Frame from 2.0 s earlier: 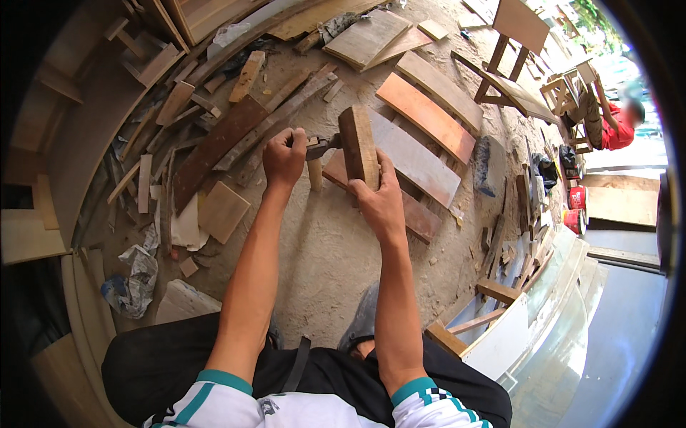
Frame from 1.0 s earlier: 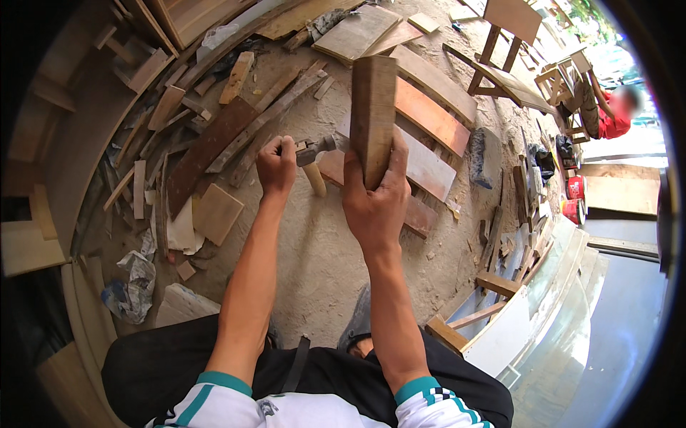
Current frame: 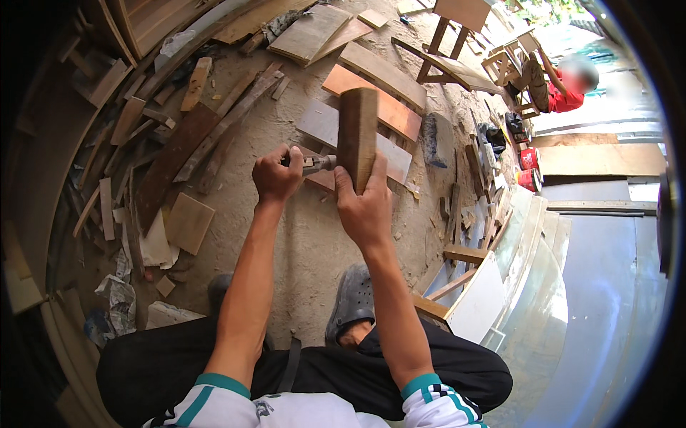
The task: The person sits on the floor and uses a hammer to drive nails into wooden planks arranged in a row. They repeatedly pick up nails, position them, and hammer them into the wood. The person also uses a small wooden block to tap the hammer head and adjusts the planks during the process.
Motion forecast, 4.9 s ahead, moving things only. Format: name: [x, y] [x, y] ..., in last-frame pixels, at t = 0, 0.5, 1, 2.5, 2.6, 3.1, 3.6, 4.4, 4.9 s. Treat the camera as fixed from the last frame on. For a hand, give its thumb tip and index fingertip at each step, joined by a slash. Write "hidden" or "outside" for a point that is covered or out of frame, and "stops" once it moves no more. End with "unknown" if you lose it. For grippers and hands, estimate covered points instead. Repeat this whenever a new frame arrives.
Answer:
claw hammer with wooden handle: [309, 166] [293, 166] [290, 147] [349, 178] [364, 183] [371, 196] [348, 162] [241, 130] [337, 150]
short thick wooden block: [357, 137] [329, 219] [329, 236] stops
left hand: [294, 148]/[291, 160] [271, 143]/[273, 157] [248, 125]/[259, 139] [372, 179]/[333, 170] [392, 210]/[355, 172] [396, 214]/[380, 187] [370, 166]/[346, 157] [273, 99]/[234, 103] [344, 101]/[318, 97]
right hand: [335, 174]/[360, 148] [328, 239]/[342, 218] [302, 185]/[333, 152] [329, 182]/[335, 183] [335, 178]/[338, 180] [337, 188]/[346, 189] [324, 168]/[333, 171] [228, 133]/[225, 152] [325, 146]/[321, 161]

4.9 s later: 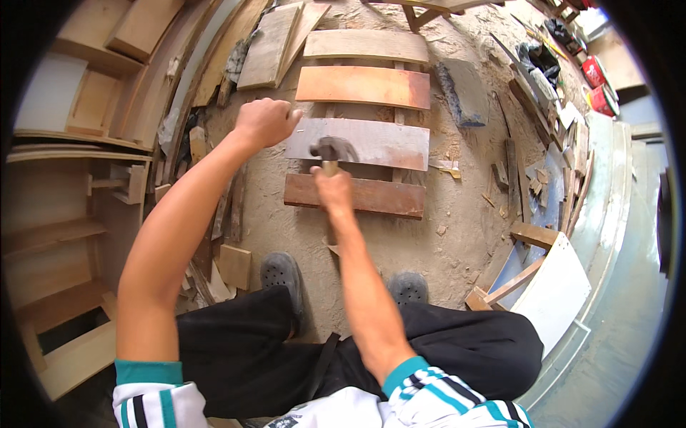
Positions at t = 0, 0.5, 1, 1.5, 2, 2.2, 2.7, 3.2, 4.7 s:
claw hammer with wooden handle: [331, 163] [334, 196] [327, 188] [335, 192] [376, 200] [388, 196] [357, 183] [344, 184] [462, 206]
short thick wooden block: [336, 253] [336, 253] [336, 253] [336, 253] [336, 253] [357, 260] [286, 204] [235, 183] [210, 184]
left hand: [302, 117]/[279, 125] [308, 168]/[303, 168] [307, 167]/[307, 167] [307, 167]/[306, 168] [351, 254]/[355, 235] [359, 266]/[365, 251] [292, 209]/[284, 193] [247, 184]/[234, 178] [404, 162]/[402, 155]
right hand: [314, 167]/[321, 180] [342, 204]/[347, 200] [342, 200]/[348, 199] [344, 204]/[350, 201] [378, 203]/[381, 202] [387, 194]/[391, 188] [368, 181]/[371, 175] [355, 182]/[356, 176] [457, 214]/[466, 209]

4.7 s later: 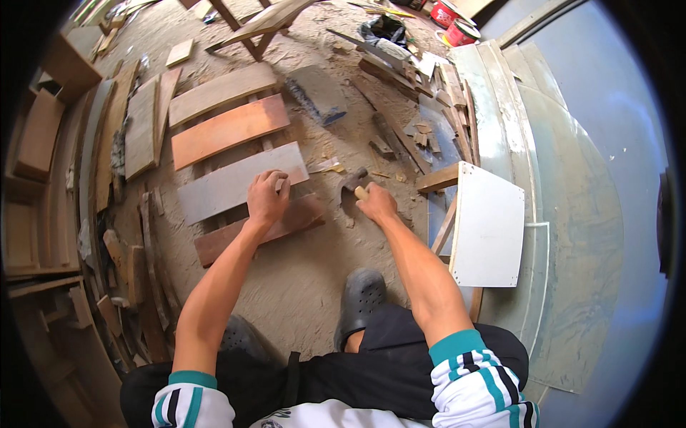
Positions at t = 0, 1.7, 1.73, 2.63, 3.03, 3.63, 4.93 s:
small bunch of metal nails: hidden hidden hidden [394, 47] [397, 38] [386, 37] [313, 117]
left hand: [290, 181]/[287, 176] [353, 100]/[338, 91] [353, 101]/[338, 92] [355, 101]/[340, 92] [355, 97]/[338, 88] [357, 97]/[341, 87] [262, 211]/[257, 207]
right hand: [363, 203]/[370, 195] [389, 47]/[391, 48] [388, 48]/[390, 49] [389, 40]/[389, 42] [394, 31]/[394, 33] [392, 31]/[390, 32] [309, 120]/[311, 119]

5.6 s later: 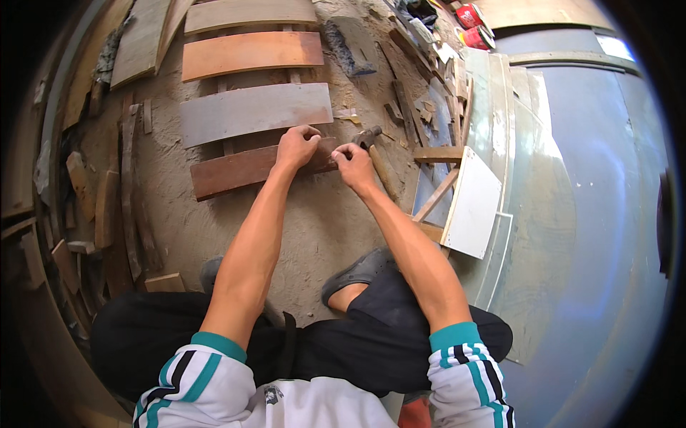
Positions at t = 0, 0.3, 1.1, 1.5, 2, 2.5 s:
small bunch of metal nails: [333, 156] [327, 164] [312, 154] [302, 156] [293, 153] [296, 156]
left hand: [317, 136]/[313, 134] [298, 122]/[298, 124] [311, 160]/[308, 152] [306, 158]/[306, 153] [304, 150]/[301, 148] [303, 153]/[301, 150]
right hand: [333, 152]/[336, 153] [325, 162]/[327, 162] [317, 155]/[314, 152] [351, 144]/[350, 140] [324, 162]/[313, 168] [322, 157]/[301, 164]

